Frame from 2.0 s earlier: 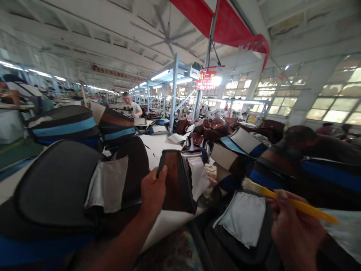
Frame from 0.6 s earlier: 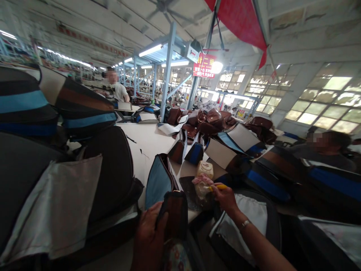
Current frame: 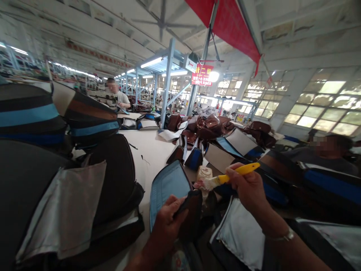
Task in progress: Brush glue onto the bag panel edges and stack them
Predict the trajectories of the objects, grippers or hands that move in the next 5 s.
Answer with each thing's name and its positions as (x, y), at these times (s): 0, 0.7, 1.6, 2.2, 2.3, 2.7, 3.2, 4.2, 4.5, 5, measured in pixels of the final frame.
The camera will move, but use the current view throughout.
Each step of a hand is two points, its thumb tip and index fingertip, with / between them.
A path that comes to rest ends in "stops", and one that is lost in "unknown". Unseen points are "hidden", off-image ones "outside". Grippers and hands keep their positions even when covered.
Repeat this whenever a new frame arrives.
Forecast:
yellow-handled glue brush: (230, 176) (221, 189) (229, 195) (231, 189) (217, 192) (224, 183) (221, 238) (213, 178) (213, 180) (254, 172)
bag panel with brown and light blue stripes: (176, 202) (179, 203) (180, 205) (179, 209) (179, 210) (181, 211) (186, 219) (193, 236) (197, 237) (217, 229)
left hand: (188, 210)/(193, 207) (191, 210)/(196, 205) (190, 209)/(193, 208) (194, 216)/(201, 208) (196, 217)/(202, 209) (195, 215)/(201, 208) (172, 197)/(172, 189) (182, 207)/(182, 215) (182, 206)/(181, 214) (200, 195)/(200, 201)
right hand: (226, 171)/(226, 174) (212, 192)/(212, 195) (224, 193)/(223, 195) (218, 188)/(222, 197) (213, 192)/(218, 201) (219, 182)/(222, 189) (230, 222)/(226, 230) (213, 171)/(210, 177) (209, 175)/(208, 181) (259, 168)/(253, 170)

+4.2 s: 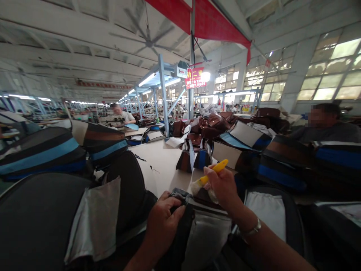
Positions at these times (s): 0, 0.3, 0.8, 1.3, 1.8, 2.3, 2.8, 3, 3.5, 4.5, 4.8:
yellow-handled glue brush: (209, 175) (209, 176) (247, 162) (224, 199) (215, 194) (219, 189) (200, 193) (212, 191) (213, 186) (200, 192) (205, 189)
bag panel with brown and light blue stripes: (197, 230) (201, 230) (214, 219) (198, 220) (186, 217) (185, 219) (182, 218) (183, 220) (186, 221) (185, 219) (184, 217)
left hand: (185, 205)/(186, 213) (184, 204)/(185, 212) (195, 192)/(197, 197) (181, 177)/(179, 173) (207, 252)/(195, 233) (189, 228)/(193, 214) (185, 226)/(192, 215) (184, 224)/(188, 209) (183, 222)/(189, 212) (197, 227)/(203, 222) (195, 225)/(200, 220)
right hand: (207, 168)/(207, 175) (204, 172)/(204, 178) (249, 158)/(246, 161) (233, 197)/(233, 202) (224, 194)/(225, 203) (219, 178)/(220, 181) (194, 197)/(197, 200) (201, 193)/(204, 196) (203, 190)/(208, 194) (195, 195)/(206, 202) (198, 188)/(206, 194)

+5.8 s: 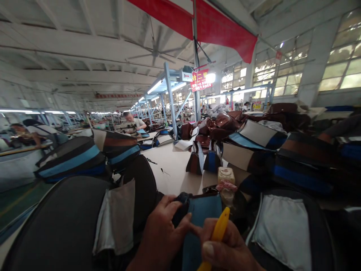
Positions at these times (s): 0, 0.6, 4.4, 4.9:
yellow-handled glue brush: (215, 239) (207, 178) hidden hidden
bag panel with brown and light blue stripes: (199, 226) (200, 231) (185, 158) (185, 158)
bag panel with royal blue stripe: (56, 230) (56, 230) outside (204, 241)
right hand: (210, 249)/(210, 258) (200, 171)/(205, 179) unknown

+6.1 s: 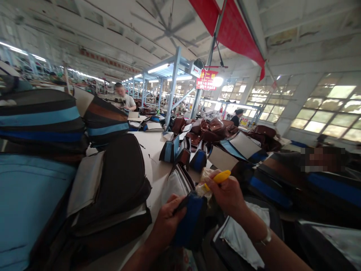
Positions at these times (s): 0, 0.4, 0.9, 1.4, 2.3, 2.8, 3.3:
yellow-handled glue brush: (213, 181) (222, 183) (222, 181) (217, 185) (233, 173) (230, 181) (234, 179)
bag panel with royal blue stripe: (183, 207) (183, 204) (181, 204) (184, 203) (191, 201) (193, 203) hidden
left hand: (187, 206)/(192, 200) (187, 204)/(191, 197) (179, 203)/(180, 196) (181, 204)/(182, 198) (193, 199)/(194, 189) (197, 200)/(199, 191) unknown
right hand: (206, 179)/(208, 184) (209, 182)/(211, 188) (217, 179)/(218, 184) (209, 185)/(209, 186) (230, 170)/(227, 174) (221, 181)/(219, 184) (227, 178)/(226, 184)

